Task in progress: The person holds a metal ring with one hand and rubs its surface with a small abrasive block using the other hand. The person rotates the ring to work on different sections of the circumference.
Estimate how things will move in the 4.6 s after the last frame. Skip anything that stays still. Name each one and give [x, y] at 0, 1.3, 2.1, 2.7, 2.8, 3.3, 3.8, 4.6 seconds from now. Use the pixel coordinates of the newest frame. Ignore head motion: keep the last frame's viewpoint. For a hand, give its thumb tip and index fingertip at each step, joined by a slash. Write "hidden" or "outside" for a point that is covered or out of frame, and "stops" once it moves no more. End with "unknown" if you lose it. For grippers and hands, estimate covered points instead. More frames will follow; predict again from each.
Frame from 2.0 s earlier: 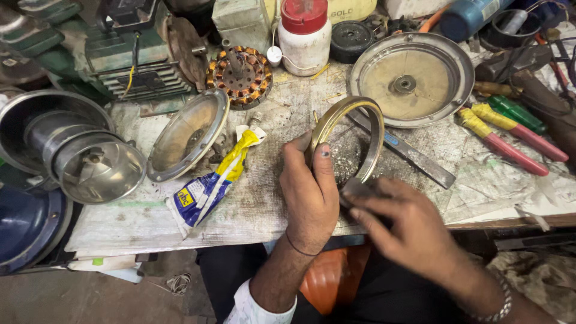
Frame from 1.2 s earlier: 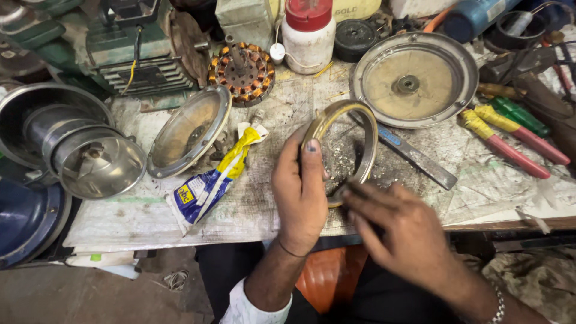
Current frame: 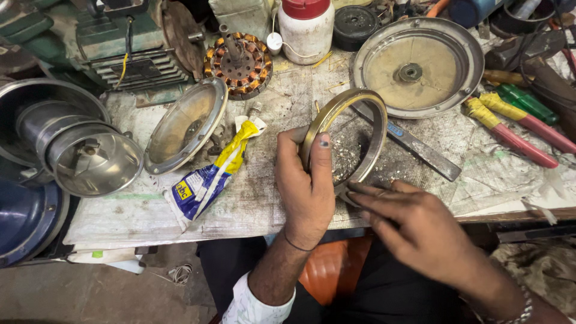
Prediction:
small gray abrasive block: [353, 195] [360, 180] [392, 172] [396, 172] [396, 173] [388, 160] [388, 163] [408, 160]
right hand: [364, 219]/[349, 195] [365, 205]/[361, 172] [397, 173]/[396, 132] [400, 178]/[408, 125] [397, 176]/[408, 122] [399, 171]/[410, 119] [399, 173]/[410, 120] [408, 166]/[428, 129]

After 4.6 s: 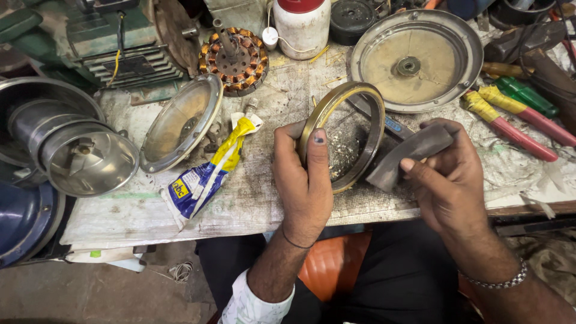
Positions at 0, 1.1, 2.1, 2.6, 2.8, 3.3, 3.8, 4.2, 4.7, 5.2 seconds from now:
brass-colored metal ring: [342, 138] [343, 135] [345, 135] [351, 135] [354, 132] [337, 143] [346, 137] [359, 136] stops
small gray abrasive block: [408, 156] [356, 184] [363, 173] [361, 177] [362, 180] [367, 179] [365, 171] stops
left hand: [321, 135]/[314, 133] [319, 136]/[313, 131] [323, 136]/[315, 132] [330, 141]/[320, 135] [336, 143]/[324, 134] [312, 138]/[311, 141] [320, 136]/[321, 141] [338, 142]/[330, 145] stops
right hand: [408, 161]/[428, 124] [362, 220]/[346, 192] [365, 197]/[362, 181] [362, 203]/[349, 180] [364, 207]/[352, 179] [358, 200]/[367, 184] [364, 197]/[362, 178] [368, 195]/[364, 176] [366, 189]/[367, 178] [368, 189]/[369, 178]

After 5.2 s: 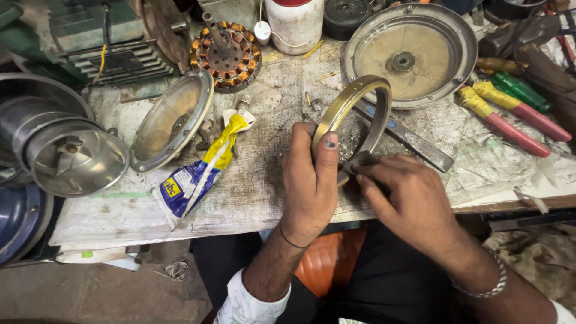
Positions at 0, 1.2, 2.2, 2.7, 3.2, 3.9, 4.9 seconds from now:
left hand: [332, 138]/[326, 143] [326, 139]/[324, 143] [318, 134]/[322, 148] stops
right hand: [363, 186]/[364, 175] [361, 194]/[355, 188] [362, 188]/[358, 178] [358, 192]/[359, 182] [368, 186]/[368, 171] [366, 183]/[370, 173] [362, 194]/[359, 184]

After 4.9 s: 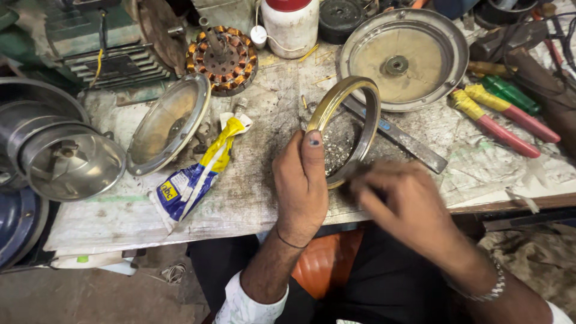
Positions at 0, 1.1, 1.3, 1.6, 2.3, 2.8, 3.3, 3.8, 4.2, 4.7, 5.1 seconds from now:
brass-colored metal ring: [342, 131] [338, 133] [324, 139] [324, 137] [332, 133] [334, 133] [339, 132] [339, 132] [342, 130] stops
small gray abrasive block: [360, 176] [352, 166] [347, 167] [364, 147] [378, 155] [368, 155] [367, 159] [359, 173] [347, 190] [355, 171] [353, 185]
left hand: [315, 135]/[319, 149] [305, 136]/[318, 148] [296, 132]/[297, 110] [298, 129]/[302, 124] [310, 130]/[306, 121] [312, 130]/[308, 119] [318, 133]/[312, 122] [318, 134]/[312, 124] [322, 135]/[313, 121] [325, 137]/[315, 121] [326, 138]/[314, 121]
right hand: [358, 196]/[355, 186] [355, 195]/[353, 175] [347, 201]/[344, 175] [362, 177]/[361, 159] [370, 180]/[372, 166] [364, 182]/[368, 167] [359, 189]/[362, 172] [358, 189]/[354, 182] [353, 202]/[349, 188] [360, 193]/[361, 181] [352, 199]/[354, 190]

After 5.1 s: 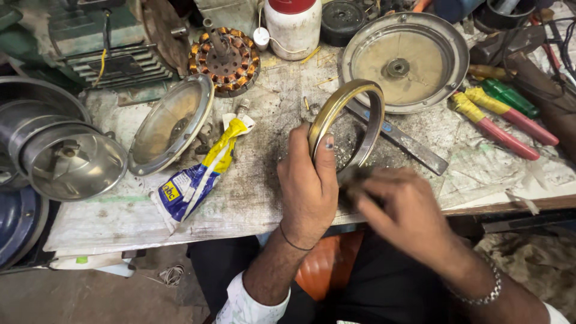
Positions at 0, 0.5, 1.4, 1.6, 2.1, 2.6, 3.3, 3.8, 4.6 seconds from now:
brass-colored metal ring: [347, 132] [341, 132] [330, 147] [331, 139] [352, 132] stops
small gray abrasive block: [354, 186] [350, 178] [345, 176] [353, 166] [355, 175] [369, 155] [354, 182] [354, 181] [361, 172]
left hand: [328, 140]/[316, 123] [320, 135]/[313, 125] [308, 135]/[299, 118] [306, 128]/[312, 134] [336, 141]/[328, 144] [336, 140]/[327, 144] [332, 142]/[325, 138] stops
right hand: [353, 201]/[355, 191] [351, 199]/[350, 182] [345, 206]/[342, 183] [356, 195]/[354, 172] [358, 196]/[358, 180] [368, 182]/[371, 166] [356, 200]/[350, 194] [351, 202]/[348, 190] [357, 191]/[353, 183]

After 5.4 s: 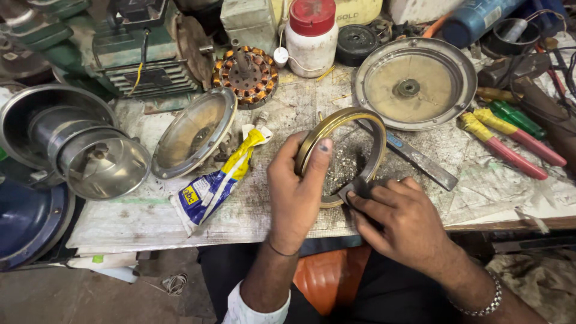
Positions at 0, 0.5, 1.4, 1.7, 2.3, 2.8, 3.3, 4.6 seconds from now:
brass-colored metal ring: [341, 157] [355, 153] stops
small gray abrasive block: [354, 190] [360, 195] [361, 204] [357, 201] [357, 194] [363, 180] [357, 189] [358, 190]
left hand: [324, 146]/[324, 149] [344, 149]/[334, 167] [350, 153]/[339, 169] [344, 150]/[334, 169] stops
right hand: [356, 220]/[352, 196] [361, 218]/[358, 205] [361, 221]/[358, 213] [358, 220]/[356, 210] [357, 216]/[355, 199] [366, 203]/[371, 195] [359, 211]/[359, 202] [363, 216]/[359, 208]

